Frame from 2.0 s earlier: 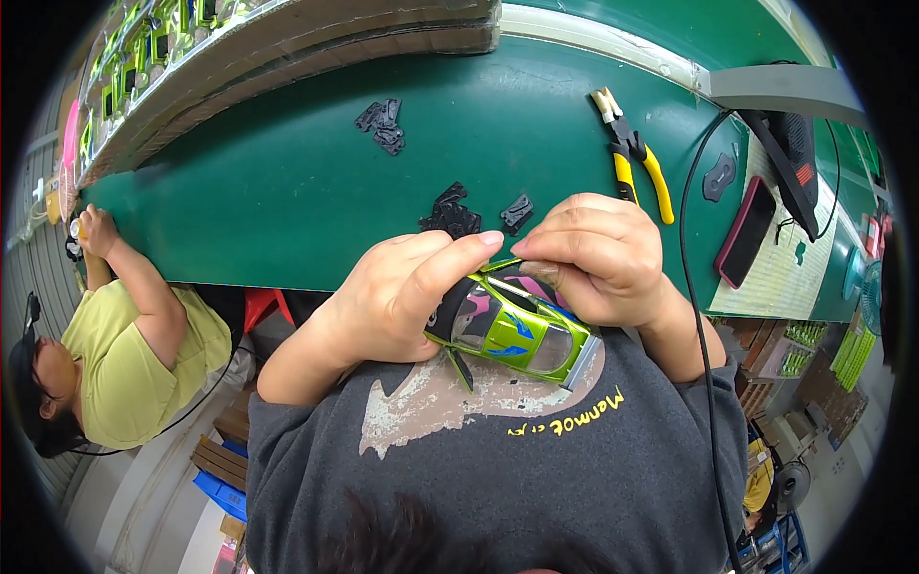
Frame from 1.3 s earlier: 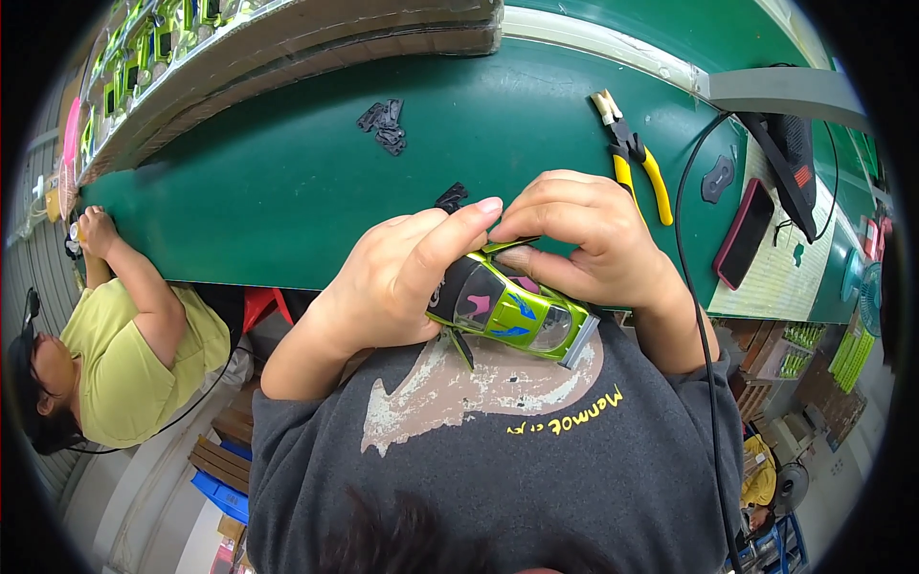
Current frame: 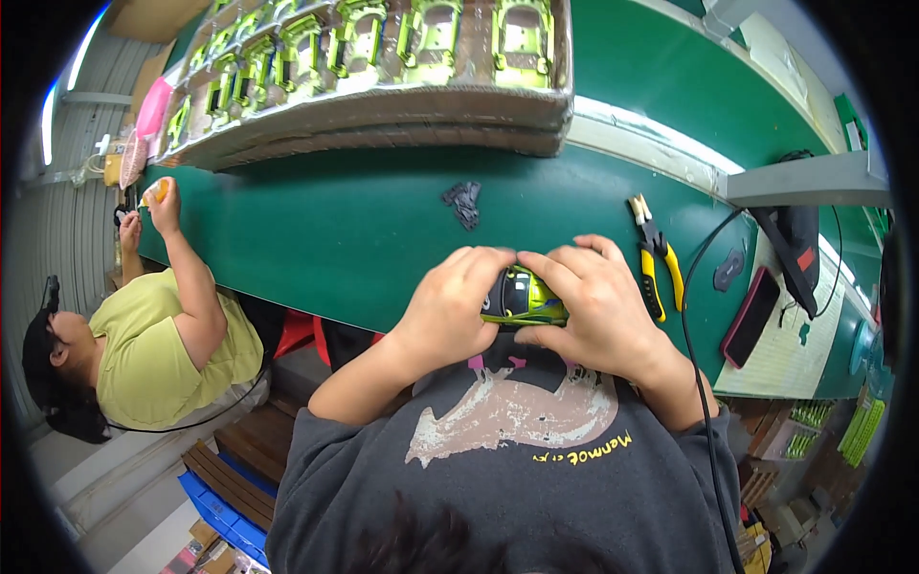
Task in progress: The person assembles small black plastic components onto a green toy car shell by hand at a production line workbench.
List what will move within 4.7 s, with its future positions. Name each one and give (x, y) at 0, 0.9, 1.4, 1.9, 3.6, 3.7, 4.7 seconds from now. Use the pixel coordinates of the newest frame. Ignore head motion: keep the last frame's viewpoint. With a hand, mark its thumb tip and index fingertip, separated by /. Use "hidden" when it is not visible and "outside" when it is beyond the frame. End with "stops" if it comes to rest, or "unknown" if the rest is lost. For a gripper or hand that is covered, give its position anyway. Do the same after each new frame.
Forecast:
green toy car shell: (526, 296) (202, 99) (195, 104) (195, 104) hidden hidden hidden
green toy car shell: (178, 125) (184, 114) (185, 112) (174, 118) (555, 348) (554, 348) (526, 238)
left hand: (489, 296)/(507, 245) (197, 110)/(183, 119) (186, 117)/(163, 131) (179, 80)/(190, 86) (489, 338)/(559, 276) (490, 341)/(562, 280) (468, 241)/(477, 192)
right hand: (531, 334)/(521, 250) (542, 304)/(557, 230) (537, 306)/(553, 245) (514, 321)/(519, 265) (557, 328)/(541, 318) (556, 332)/(541, 324) (540, 292)/(529, 268)

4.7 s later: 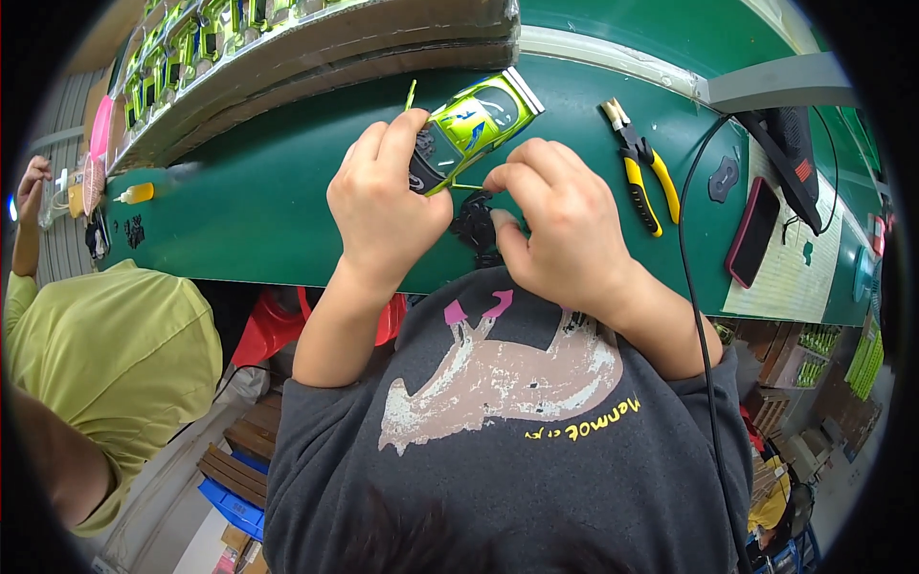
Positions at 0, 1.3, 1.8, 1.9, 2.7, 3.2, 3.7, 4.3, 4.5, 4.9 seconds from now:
green toy car shell: (468, 129) (507, 170) (512, 171) (512, 170) (526, 151) (531, 151) (513, 156) (507, 186) (436, 183) (326, 169)
small black plastic door panel: (488, 205) (506, 223) (516, 229) (513, 230) (551, 216) (545, 230) (536, 215) (508, 242) (438, 236) (354, 224)
left hand: (423, 172)/(422, 114) (452, 200)/(464, 154) (461, 200)/(467, 154) (469, 215)/(472, 156) (501, 227)/(521, 198) (505, 234)/(517, 214) (479, 213)/(465, 133) (472, 237)/(466, 174) (399, 228)/(383, 181) (325, 203)/(291, 183)
right hand: (513, 214)/(495, 188) (521, 224)/(513, 215) (509, 242)/(504, 219) (509, 238)/(507, 218) (546, 217)/(550, 199) (537, 235)/(553, 221) (530, 234)/(545, 209) (503, 249)/(514, 237) (458, 244)/(449, 226) (452, 127)/(429, 112)

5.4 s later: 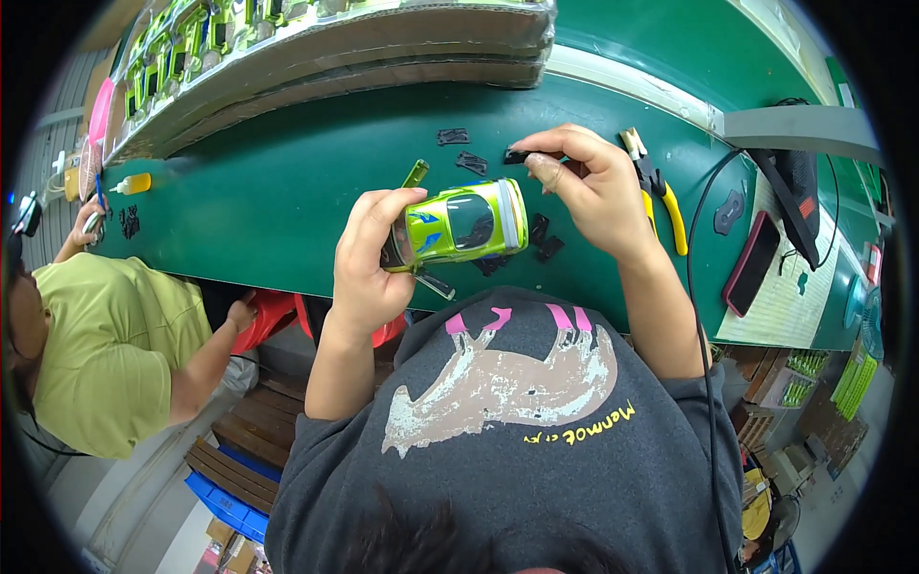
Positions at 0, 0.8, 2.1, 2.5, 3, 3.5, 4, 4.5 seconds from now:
green toy car shell: (451, 225) (527, 288) (530, 306) (530, 317) (529, 325) (538, 330) (536, 331) (576, 320)
small black plastic door panel: (437, 284) (489, 330) (491, 345) (487, 356) (481, 361) (499, 368) (496, 368) hidden
small black plastic door panel: (520, 156) (516, 237) (527, 242) (529, 249) (529, 254) (548, 268) (543, 265) hidden
left hand: (396, 244)/(420, 192) (487, 279)/(498, 197) (492, 295)/(516, 254) (498, 302)/(510, 267) (496, 308)/(508, 271) (507, 319)/(522, 267) (498, 313)/(521, 283) (505, 315)/(545, 282)
right hand: (525, 163)/(515, 146) (531, 243)/(538, 228) (526, 254)/(556, 236) (537, 264)/(556, 238) (534, 271)/(543, 239) (533, 281)/(534, 266) (544, 276)/(541, 259) (570, 262)/(567, 246)

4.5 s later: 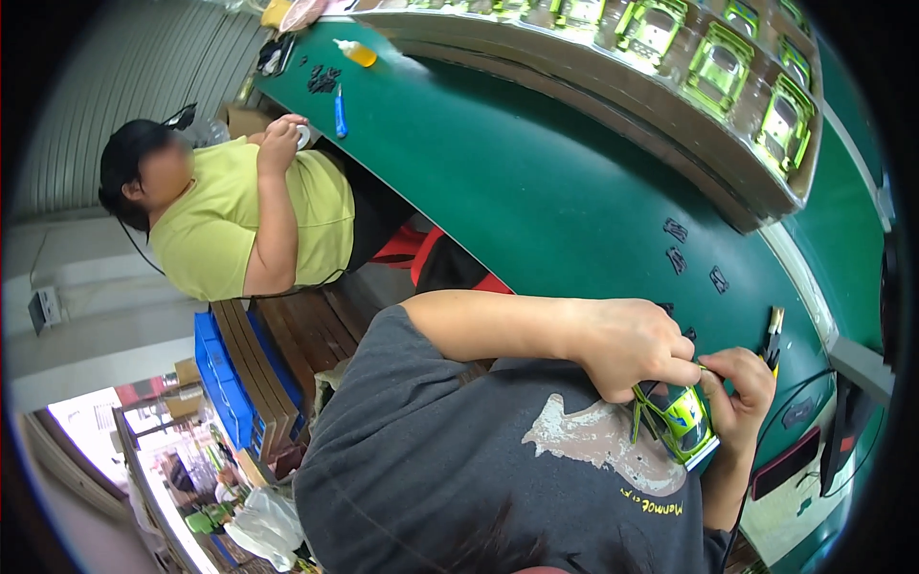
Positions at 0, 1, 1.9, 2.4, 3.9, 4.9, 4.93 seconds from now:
green toy car shell: (675, 419) (678, 405) (679, 404) (680, 403) (676, 398) (686, 277) (686, 278)
left hand: (629, 384)/(675, 378) (631, 382)/(674, 371) (633, 378)/(681, 371) (633, 380)/(683, 370) (632, 374)/(666, 365) (664, 278)/(677, 302) (664, 278)/(677, 301)
right hand: (696, 376)/(704, 363) (691, 370)/(696, 355) (690, 368)/(697, 355) (691, 368)/(696, 356) (685, 359)/(687, 350) (688, 335)/(691, 321) (688, 335)/(691, 320)

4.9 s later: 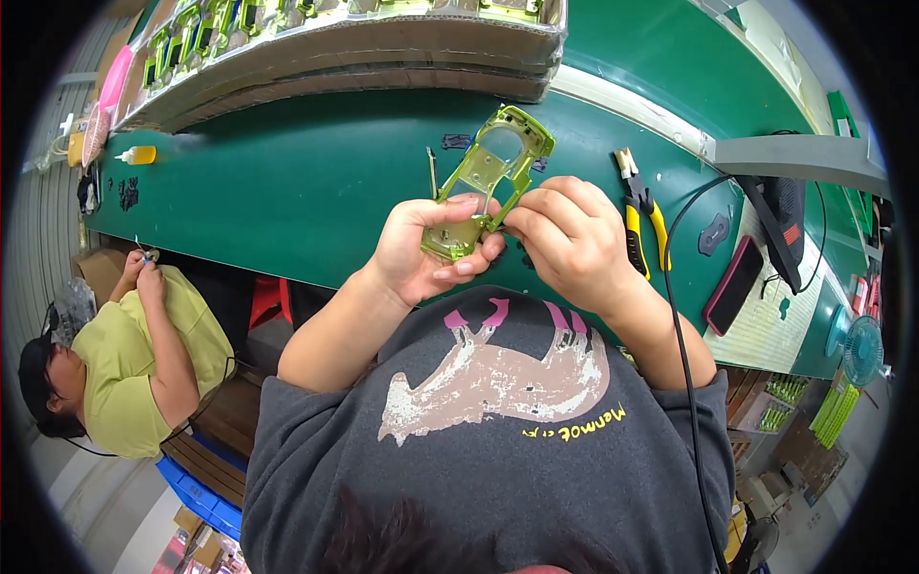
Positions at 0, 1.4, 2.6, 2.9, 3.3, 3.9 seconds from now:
green toy car shell: (485, 181) (528, 327) (531, 342) (540, 332) (562, 290) (535, 237)
small black plastic door panel: (432, 172) (483, 359) (486, 372) hidden hidden hidden
small black plastic door panel: (508, 210) (527, 269) (540, 281) hidden hidden hidden
left hand: (461, 195)/(490, 208) (481, 311)/(532, 224) (470, 320)/(554, 227) (483, 321)/(570, 226) (504, 286)/(571, 181) (488, 245)/(483, 135)
right hand: (523, 233)/(513, 218) (543, 279)/(539, 256) (533, 293)/(537, 274) (545, 282)/(547, 269) (619, 290)/(571, 211) (643, 318)/(613, 197)

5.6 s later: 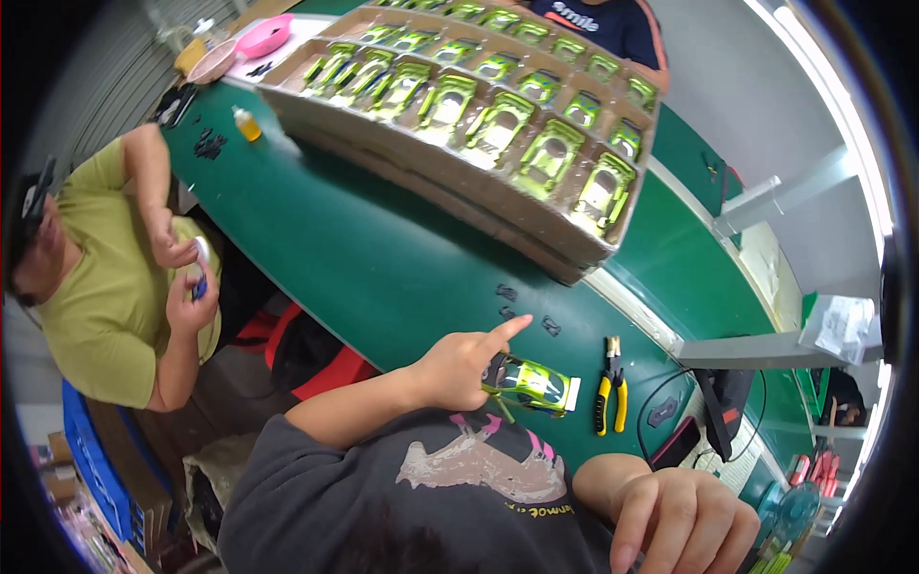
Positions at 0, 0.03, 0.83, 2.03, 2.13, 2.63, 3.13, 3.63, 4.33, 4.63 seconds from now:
green toy car shell: (528, 383) (530, 382) (495, 365) (485, 359) (486, 354) (530, 386) (531, 390) (525, 343) (536, 362) (538, 369)
left hand: (495, 380)/(522, 316) (495, 379)/(522, 315) (475, 371)/(469, 303) (465, 367)/(456, 300) (460, 363)/(450, 297) (503, 383)/(538, 319) (508, 395)/(551, 325) (492, 332)/(501, 259) (502, 335)/(532, 294) (501, 353)/(536, 308)
right hand: outside outside (536, 424)/(533, 363) (547, 345)/(553, 324) (520, 357)/(536, 340) (508, 428)/(528, 357) (514, 413)/(533, 362) (527, 400)/(594, 312) (529, 396)/(586, 316) (530, 401)/(581, 327)

